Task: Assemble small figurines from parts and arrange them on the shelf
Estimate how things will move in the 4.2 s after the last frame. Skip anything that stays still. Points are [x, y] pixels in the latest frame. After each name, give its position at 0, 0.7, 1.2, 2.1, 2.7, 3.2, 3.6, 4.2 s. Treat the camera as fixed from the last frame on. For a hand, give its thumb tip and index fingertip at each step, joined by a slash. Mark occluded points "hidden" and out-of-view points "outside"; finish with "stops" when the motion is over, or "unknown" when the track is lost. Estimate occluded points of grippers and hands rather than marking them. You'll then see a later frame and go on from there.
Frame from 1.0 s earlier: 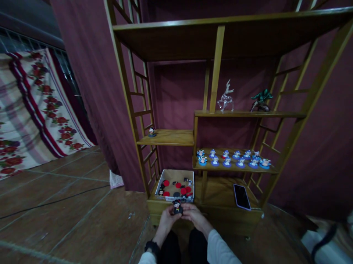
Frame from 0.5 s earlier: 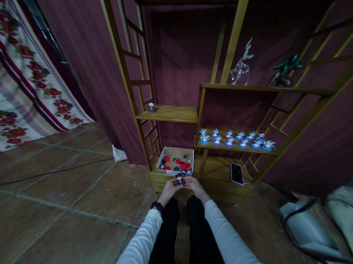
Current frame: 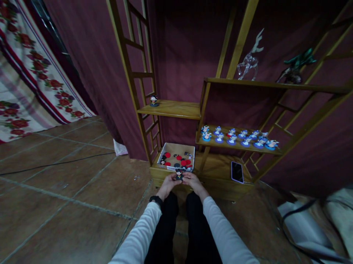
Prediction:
black-haired figurine with raised arms on a dark base: [179, 175] [173, 174] [177, 176] [179, 177] [177, 175] [176, 176] [167, 168] [176, 173]
left hand: [183, 183]/[182, 176] [179, 178]/[174, 175] [182, 183]/[178, 179] [185, 184]/[183, 180] [181, 180]/[180, 177] [181, 182]/[179, 178] [174, 173]/[170, 169] [181, 180]/[178, 175]

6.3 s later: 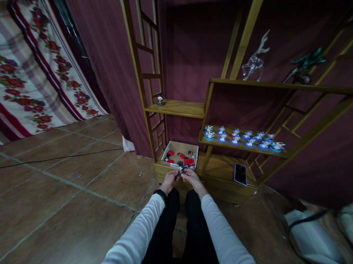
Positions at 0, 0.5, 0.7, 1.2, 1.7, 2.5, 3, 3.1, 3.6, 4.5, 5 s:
black-haired figurine with raised arms on a dark base: [180, 171] [181, 170] [182, 171] [183, 172] [183, 172] [182, 169] [180, 171] [179, 171] [177, 171] [182, 107] [194, 101]
left hand: [180, 170]/[180, 173] [180, 171]/[181, 171] [180, 171]/[181, 171] [182, 174]/[180, 171] [182, 174]/[181, 170] [184, 176]/[183, 171] [185, 176]/[183, 172] [185, 177]/[183, 172] [183, 176]/[180, 171] [190, 115]/[187, 110] [200, 109]/[197, 104]
right hand: [182, 175]/[183, 170] [184, 174]/[184, 170] [185, 173]/[184, 169] [185, 174]/[184, 171] [185, 174]/[185, 170] [185, 173]/[185, 170] [185, 173]/[184, 170] [185, 173]/[184, 170] [186, 171]/[185, 171] [189, 171]/[187, 170] [192, 171]/[190, 170]

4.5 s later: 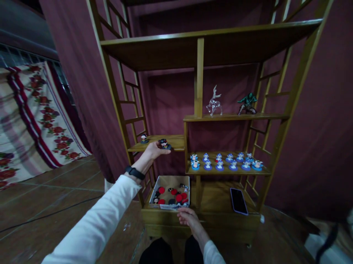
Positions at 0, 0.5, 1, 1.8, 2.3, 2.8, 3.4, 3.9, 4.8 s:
black-haired figurine with raised arms on a dark base: [164, 144] [176, 136] [180, 137] stops
left hand: [172, 152]/[169, 146] [181, 143]/[178, 139] [184, 143]/[182, 140] [185, 143]/[182, 141] [185, 144]/[182, 141] [163, 178]/[161, 175] [155, 185]/[154, 183] [151, 181]/[150, 179] [151, 181]/[151, 179]
right hand: [180, 213]/[179, 211] [184, 211]/[183, 210] [187, 210]/[185, 209] [186, 210]/[184, 209] [186, 210]/[184, 209] [184, 207]/[184, 208] [177, 191]/[174, 190] [160, 196]/[158, 192] [163, 192]/[163, 189]

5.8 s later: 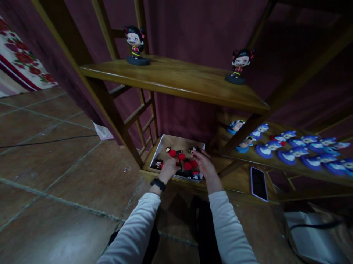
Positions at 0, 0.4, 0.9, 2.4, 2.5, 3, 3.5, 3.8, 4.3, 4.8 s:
black-haired figurine with hair buns: [194, 152] [196, 151] [195, 148] [190, 149] [190, 149] [190, 148] [186, 150] [180, 147] [185, 148] [185, 150]
round dark figurine base: [179, 168] [181, 161] [185, 151] [185, 151] [184, 151] [184, 151] [182, 154] [180, 154] hidden hidden
left hand: [178, 169]/[179, 165] [184, 168]/[186, 167] [183, 152]/[184, 148] [183, 150]/[182, 151] [183, 150]/[182, 151] [183, 150]/[183, 152] [183, 150]/[180, 153] [179, 151]/[177, 150] [186, 152]/[184, 152] [187, 154]/[184, 154]
right hand: [194, 152]/[196, 150] [196, 150]/[197, 149] [194, 148]/[194, 145] [189, 152]/[190, 145] [188, 152]/[189, 145] [189, 151]/[190, 145] [186, 154]/[186, 145] [184, 153]/[184, 149] [187, 151]/[186, 151] [186, 153]/[186, 154]

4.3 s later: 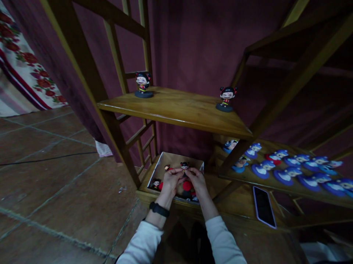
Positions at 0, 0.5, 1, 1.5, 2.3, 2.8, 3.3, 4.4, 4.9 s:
black-haired figurine with hair buns: [184, 167] [184, 169] [185, 170] [185, 172] [191, 172] [196, 175] [195, 177] [184, 172] [184, 173]
left hand: [185, 172]/[183, 171] [186, 173]/[183, 173] [188, 175]/[185, 172] [188, 176]/[184, 175] [185, 174]/[186, 172] [185, 179]/[189, 174] [184, 181]/[188, 177] [186, 176]/[185, 175] [185, 178]/[182, 176]
right hand: [187, 170]/[186, 170] [185, 172]/[185, 173] [187, 173]/[186, 173] [186, 176]/[186, 176] [189, 174]/[190, 169] [191, 178]/[193, 170] [190, 180]/[193, 173] [187, 176]/[187, 175] [186, 177]/[187, 177]

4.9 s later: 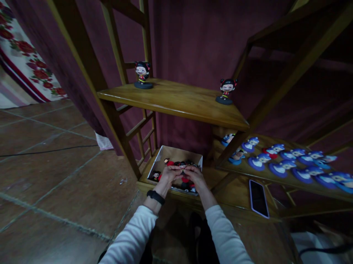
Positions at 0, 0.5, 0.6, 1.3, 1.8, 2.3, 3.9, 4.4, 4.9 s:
black-haired figurine with hair buns: [183, 166] [171, 161] [171, 162] [184, 165] [183, 163] [181, 168] [183, 236] [180, 239] [177, 226]
round dark figurine base: hidden hidden hidden hidden hidden hidden [183, 247] [187, 243] [186, 229]
left hand: [184, 170]/[181, 169] [180, 166]/[175, 163] [179, 165]/[174, 162] [188, 171]/[183, 167] [187, 171]/[183, 166] [187, 175]/[180, 167] [195, 252]/[184, 225] [194, 252]/[180, 223] [194, 240]/[176, 213]
right hand: [185, 170]/[185, 169] [197, 163]/[197, 160] [199, 162]/[199, 160] [189, 166]/[188, 163] [186, 166]/[186, 165] [186, 171]/[184, 169] [199, 249]/[193, 229] [199, 261]/[194, 236] [204, 253]/[196, 237]

